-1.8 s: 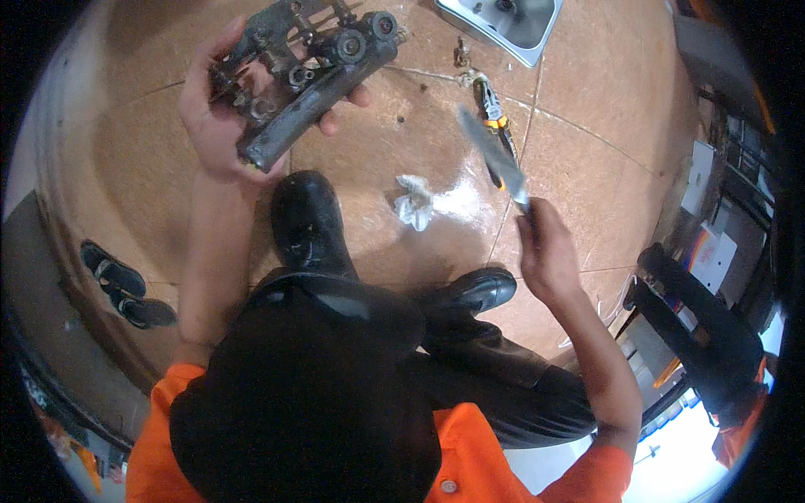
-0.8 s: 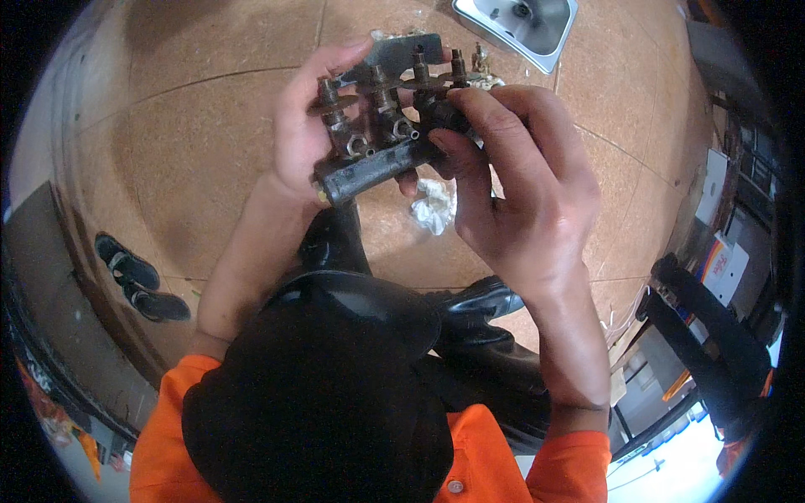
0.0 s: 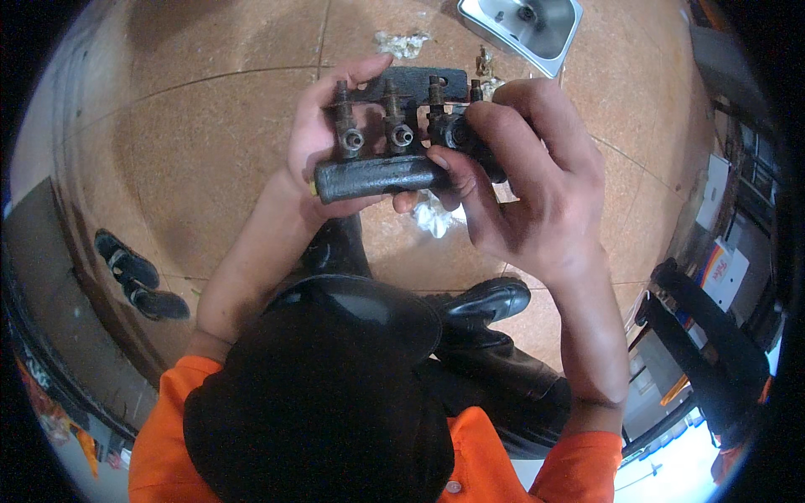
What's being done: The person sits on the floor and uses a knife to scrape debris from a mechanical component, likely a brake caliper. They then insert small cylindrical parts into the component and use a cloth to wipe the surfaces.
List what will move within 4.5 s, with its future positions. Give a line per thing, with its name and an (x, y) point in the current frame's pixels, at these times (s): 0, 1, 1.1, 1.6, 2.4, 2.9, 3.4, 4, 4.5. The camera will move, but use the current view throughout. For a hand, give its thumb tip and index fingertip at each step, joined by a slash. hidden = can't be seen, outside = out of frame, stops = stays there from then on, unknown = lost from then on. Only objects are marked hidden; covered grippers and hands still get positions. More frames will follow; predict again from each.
dark metal valve manifold: (400, 145) (401, 139) (403, 139) (396, 140) (318, 96) (356, 92) (358, 99) (399, 111) (391, 113)
black round knob: hidden hidden hidden hidden hidden hidden hidden (598, 90) (558, 125)
left hand: (364, 59)/(443, 88) (357, 61)/(436, 81) (357, 63)/(435, 82) (350, 58)/(447, 87) (210, 46)/(341, 31) (242, 37)/(385, 34) (265, 21)/(403, 35) (316, 16)/(454, 50) (299, 14)/(440, 36)
right hand: (458, 149)/(472, 119) (455, 154)/(475, 111) (456, 155)/(467, 109) (500, 179)/(507, 170) (476, 142)/(477, 130) (521, 9)/(519, 7) (573, 8)/outside (628, 117)/(605, 76) (615, 143)/(563, 101)

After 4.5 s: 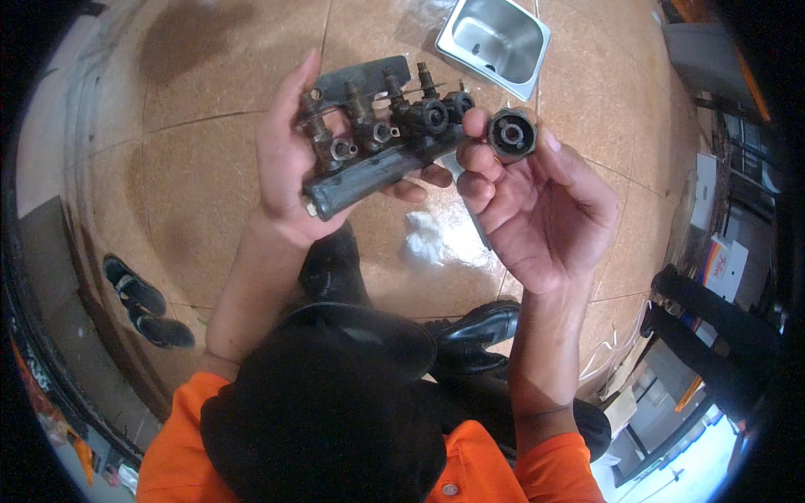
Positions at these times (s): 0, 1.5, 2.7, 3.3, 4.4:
dark metal valve manifold: (377, 142) (384, 148) (423, 132) (420, 144) (416, 144)
black round knob: (511, 135) (440, 127) (513, 110) (468, 124) (454, 122)
left hand: (300, 60)/(414, 74) (336, 69)/(416, 85) (356, 14)/(458, 56) (317, 29)/(438, 56) (306, 41)/(454, 72)
right hand: (566, 141)/(510, 112) (439, 150)/(462, 92) (513, 142)/(523, 80) (484, 155)/(493, 101) (483, 161)/(466, 86)

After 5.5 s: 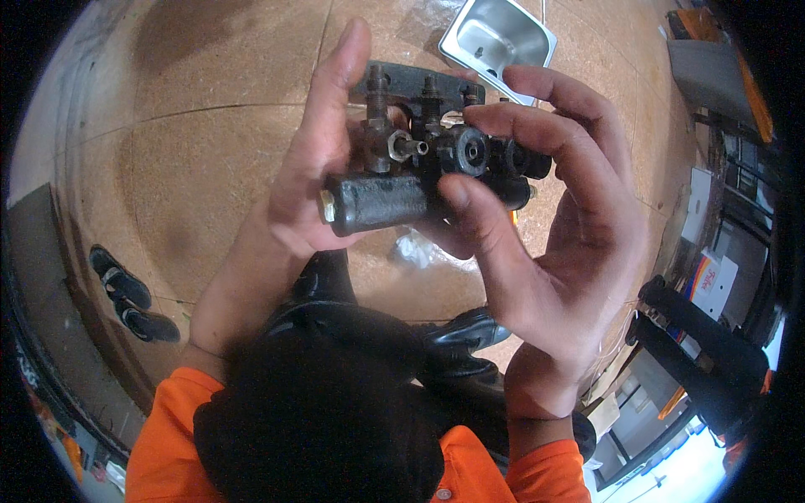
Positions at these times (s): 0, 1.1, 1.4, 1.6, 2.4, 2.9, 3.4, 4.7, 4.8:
dark metal valve manifold: (418, 158) (416, 158) (419, 153) (379, 118) (358, 129) (365, 130) (382, 144) (394, 147) (396, 147)
black round knob: (464, 151) (460, 151) (453, 142) (369, 107) (347, 110) (389, 125) (419, 151) (428, 156) (429, 157)
small dark screw: hidden hidden hidden hidden (413, 162) (450, 132) (435, 160) hidden hidden
left hand: (310, 37)/(468, 89) (324, 41)/(466, 94) (297, 32)/(473, 82) (241, 14)/(438, 46) (261, 53)/(386, 56) (256, 48)/(387, 42) (268, 39)/(395, 38) (306, 55)/(403, 53) (307, 55)/(401, 52)
right hand: (463, 194)/(486, 121) (450, 187)/(478, 127) (534, 148)/(559, 82) (612, 119)/(603, 97) (414, 164)/(416, 159) (455, 150)/(463, 128) (453, 180)/(454, 154) (451, 155)/(463, 166) (448, 154)/(462, 171)

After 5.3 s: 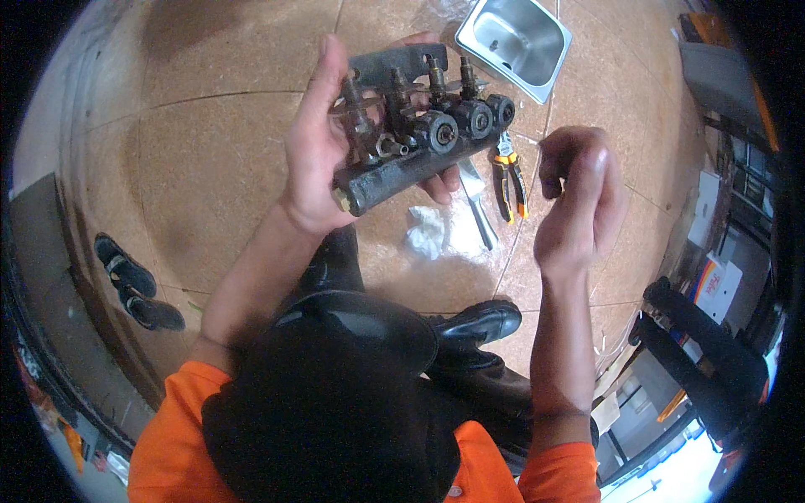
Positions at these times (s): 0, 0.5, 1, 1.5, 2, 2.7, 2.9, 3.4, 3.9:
dark metal valve manifold: (415, 132) (390, 116) (384, 128) (389, 127) (403, 130) (409, 130) stops
steel kitchen knife: (473, 195) (473, 185) (544, 216) (535, 244) (539, 245) (556, 254) stops
black round knob: (438, 132) (407, 108) (418, 145) (420, 145) (431, 151) (437, 151) stops
small dark screw: (447, 135) (413, 110) (433, 151) (435, 156) (446, 164) (451, 160) stops
left hand: (320, 38)/(445, 49) (277, 37)/(404, 32) (300, 38)/(406, 26) (318, 35)/(416, 25) (352, 29)/(439, 28) (354, 42)/(446, 34) (352, 38)/(446, 29) (348, 37)/(447, 35) (357, 40)/(444, 29)
right hand: (572, 141)/(542, 144) (483, 233)/(494, 219) (572, 300)/(579, 259) (580, 320)/(584, 275) (593, 327)/(592, 289) (594, 343)/(609, 318) (594, 344)/(610, 319) (594, 350)/(611, 324) (594, 349)/(610, 316)

